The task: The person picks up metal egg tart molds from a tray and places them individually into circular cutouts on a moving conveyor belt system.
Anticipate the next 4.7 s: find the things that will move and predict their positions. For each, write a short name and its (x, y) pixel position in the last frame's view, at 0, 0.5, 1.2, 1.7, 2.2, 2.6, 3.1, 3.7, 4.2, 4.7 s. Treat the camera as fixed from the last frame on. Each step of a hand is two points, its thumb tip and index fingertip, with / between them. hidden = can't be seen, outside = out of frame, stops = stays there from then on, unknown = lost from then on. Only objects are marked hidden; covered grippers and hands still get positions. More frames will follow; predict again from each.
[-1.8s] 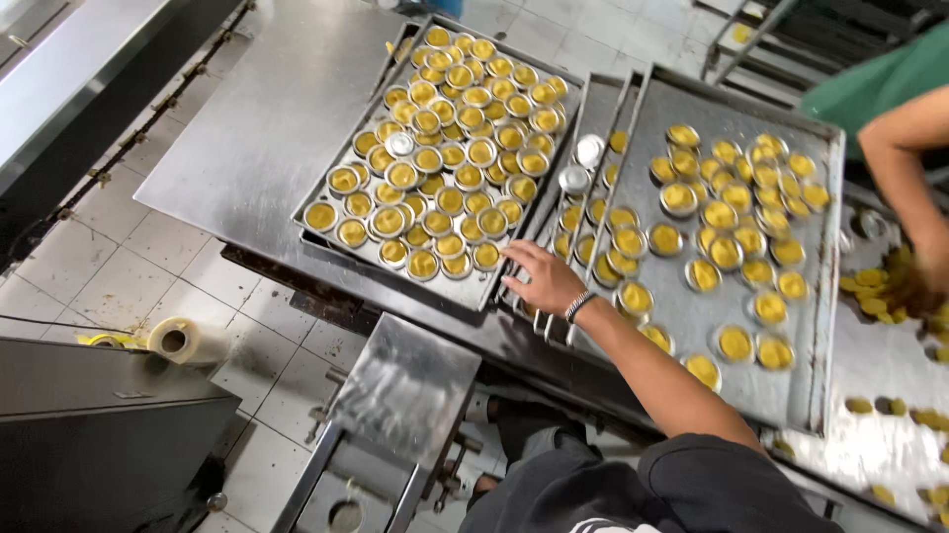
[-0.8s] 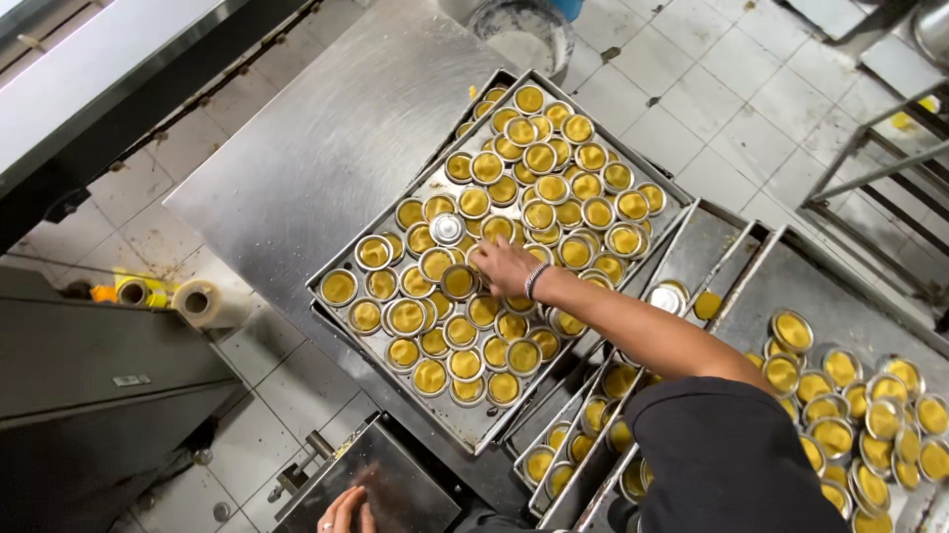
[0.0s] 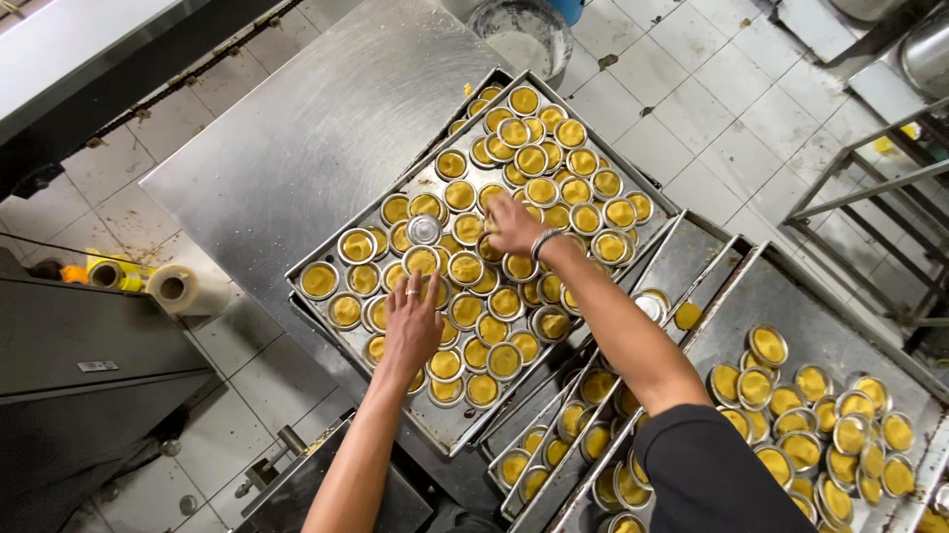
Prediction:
stack of metal egg tart molds: (491, 224) (484, 244) (463, 238) (472, 245) (457, 240) (472, 262) (478, 282) (490, 320) (462, 326) (455, 327)
stack of metal egg tart molds: hidden (400, 296) (384, 322) (389, 346) (384, 346) (388, 329) (384, 328) (391, 345) (384, 336) (422, 384)
left hand: (436, 324)/(436, 280) (421, 314)/(394, 279) (414, 348)/(383, 311) (397, 385)/(397, 333) (413, 374)/(381, 344) (418, 360)/(382, 309) (401, 361)/(379, 325) (388, 367)/(401, 334) (387, 371)/(382, 324) (424, 408)/(433, 369)
right hand: (484, 246)/(476, 213) (478, 269)/(468, 237) (471, 259)/(454, 227) (484, 269)/(462, 250) (462, 266)/(440, 227) (484, 304)/(470, 264) (489, 319)/(477, 280) (496, 356)/(478, 314) (483, 354)/(455, 326) (465, 361)/(446, 316)

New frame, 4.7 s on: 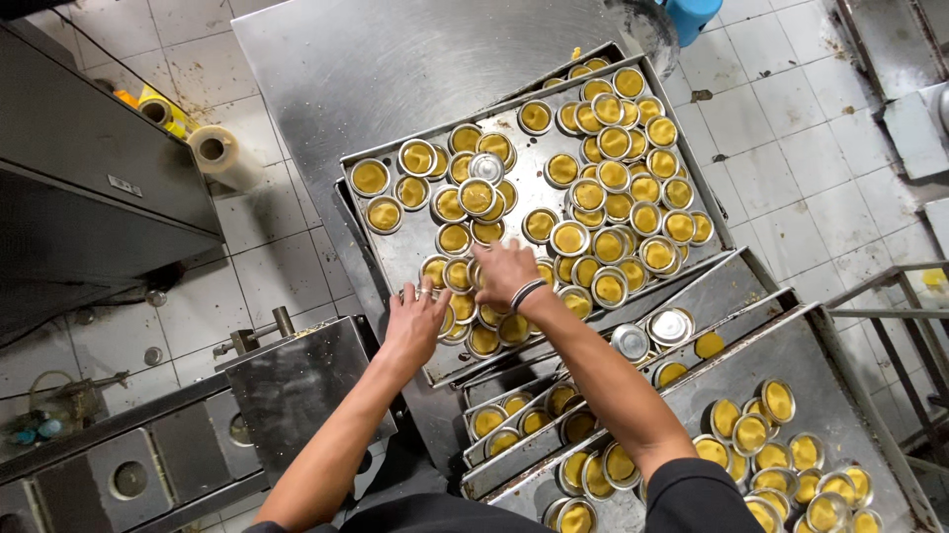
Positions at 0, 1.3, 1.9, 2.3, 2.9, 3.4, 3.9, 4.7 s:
stack of metal egg tart molds: (482, 274) (523, 231) (537, 198) (385, 282) outside outside outside outside
stack of metal egg tart molds: (433, 312) (455, 319) outside outside outside outside outside outside
left hand: (427, 336)/(449, 303) (480, 354)/(465, 297) outside outside outside outside outside outside
right hand: (479, 309)/(477, 260) (519, 236)/(529, 214) (510, 201)/(545, 188) (387, 271)/(380, 259) outside/(37, 514) outside outside/(70, 529) outside/(8, 532)

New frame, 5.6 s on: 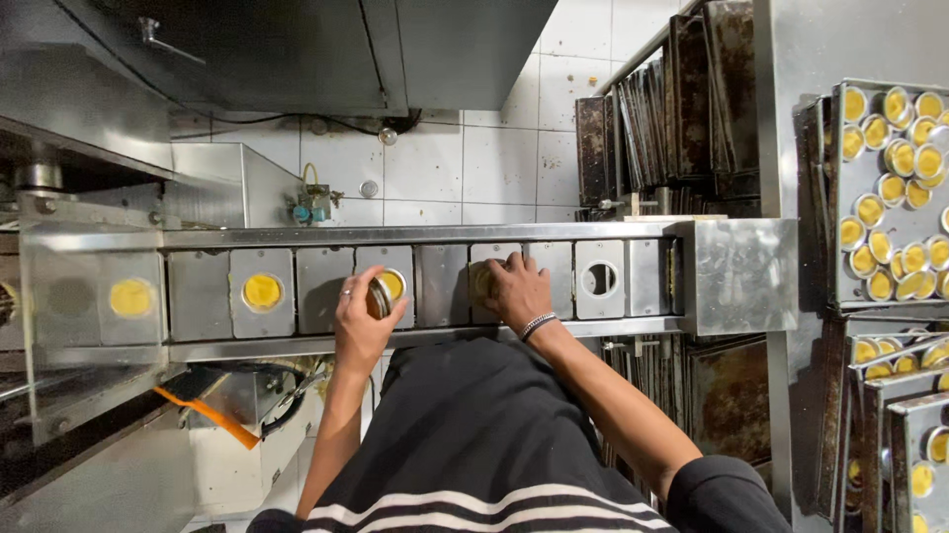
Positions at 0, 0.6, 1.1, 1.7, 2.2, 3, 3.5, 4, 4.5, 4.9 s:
stack of metal egg tart molds: (488, 283) (545, 282) (515, 289) (554, 282) (615, 274) (555, 301) (614, 276) (649, 285) (630, 278) (642, 296)
stack of metal egg tart molds: (383, 293) (401, 302) (400, 302) (449, 291) (394, 295) (405, 280) (403, 289) (386, 292) stops
left hand: (406, 307)/(381, 273) (423, 314)/(410, 278) (421, 316)/(411, 279) (450, 311)/(460, 280) (405, 310)/(404, 274) (415, 293)/(415, 260) (417, 300)/(413, 268) (406, 303)/(396, 272) (405, 304)/(397, 274) (402, 301)/(388, 265)
right hand: (490, 308)/(493, 272) (522, 301)/(552, 270) (503, 318)/(519, 272) (530, 299)/(556, 268) (593, 276)/(616, 260) (524, 310)/(567, 282) (578, 285)/(620, 270) (617, 282)/(656, 277) (595, 279)/(643, 274) (617, 287)/(652, 290)

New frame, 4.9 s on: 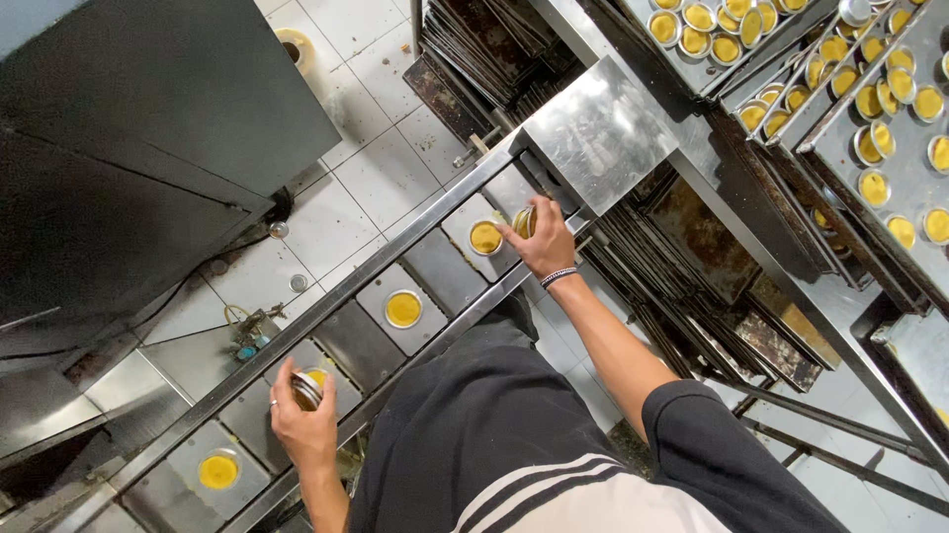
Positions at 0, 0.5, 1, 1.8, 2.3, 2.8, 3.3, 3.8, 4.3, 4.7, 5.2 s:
stack of metal egg tart molds: (525, 222) (528, 202) (518, 222) (518, 203) (487, 231) (447, 262) (493, 218) hidden hidden hidden hidden
stack of metal egg tart molds: (305, 391) (302, 396) (297, 402) (296, 405) (298, 408) (304, 402) (289, 407) (359, 325) (519, 210) (488, 237) (510, 274)
left hand: (328, 386)/(292, 368) (288, 385)/(285, 370) (249, 406)/(288, 379) (256, 406)/(293, 380) (259, 407)/(295, 383) (267, 405)/(299, 379) (246, 413)/(286, 378) (339, 322)/(359, 301) (536, 232)/(523, 193) (514, 250)/(488, 220) (538, 267)/(504, 262)
right hand: (497, 233)/(531, 210) (498, 218)/(537, 191) (492, 232)/(520, 212) (487, 222)/(520, 187) (462, 252)/(487, 214) (429, 291)/(441, 253) (466, 244)/(486, 204) (554, 312)/(564, 293) (608, 432)/(610, 441) (668, 392)/(665, 402) (712, 388)/(711, 406)

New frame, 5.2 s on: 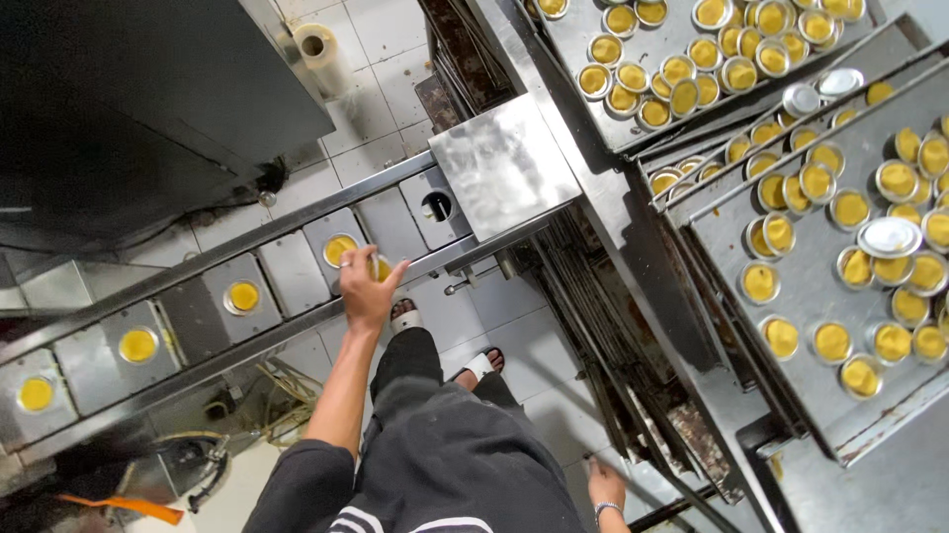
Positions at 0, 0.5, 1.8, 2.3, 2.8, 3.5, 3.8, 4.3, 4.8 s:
stack of metal egg tart molds: (375, 268) (401, 218) hidden hidden hidden hidden hidden hidden hidden
stack of metal egg tart molds: hidden hidden outside outside (640, 36) outside (662, 11) outside outside
stack of metal egg tart molds: hidden hidden hidden hidden hidden outside outside (582, 7) outside
left hand: (406, 269)/(374, 255) (436, 232)/(403, 209) (419, 206)/(389, 183) (439, 150)/(410, 140) (593, 35)/(602, 9) outside outside (612, 36)/(605, 8) (590, 10)/outside
right hand: (590, 453)/(590, 473) (600, 401)/(604, 421) outside outside (636, 61)/(633, 33) (682, 13)/outside (660, 31)/(663, 6) outside outside

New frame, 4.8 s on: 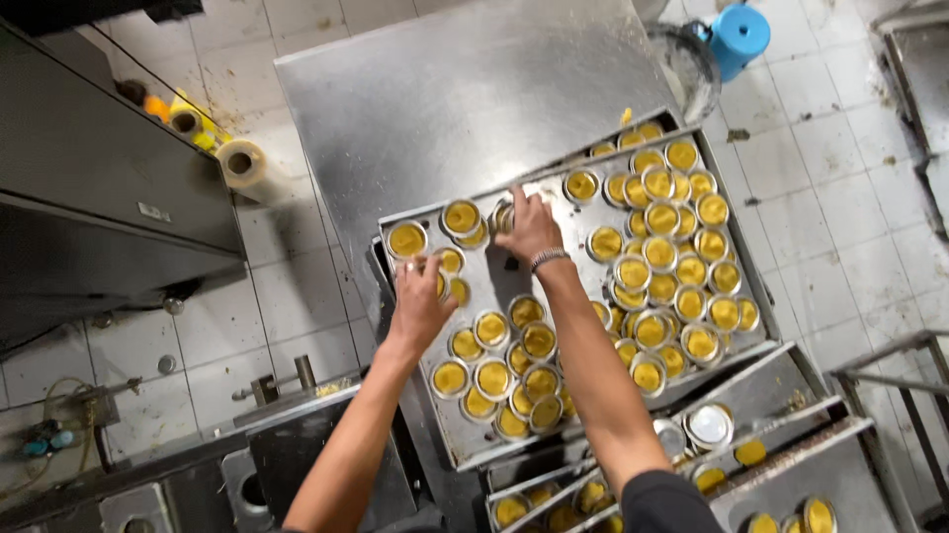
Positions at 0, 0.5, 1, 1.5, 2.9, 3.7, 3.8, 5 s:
stack of metal egg tart molds: (504, 219) (466, 217) (484, 225) (544, 209) (572, 274) (571, 305) (562, 296) (525, 313)
stack of metal egg tart molds: (427, 280) (426, 305) (422, 312) (410, 236) (451, 295) (477, 317) (485, 304) (447, 352)
left hand: (453, 305)/(445, 268) (454, 330)/(438, 293) (431, 336)/(441, 307) (418, 271)/(430, 245) (454, 336)/(447, 289) (504, 353)/(498, 315) (515, 349)/(493, 303) (480, 366)/(490, 342)
right hand: (498, 247)/(511, 198) (450, 237)/(474, 205) (473, 256)/(475, 220) (536, 233)/(548, 194) (569, 294)/(575, 267) (564, 339)/(571, 294) (548, 328)/(565, 285) (522, 325)/(522, 307)

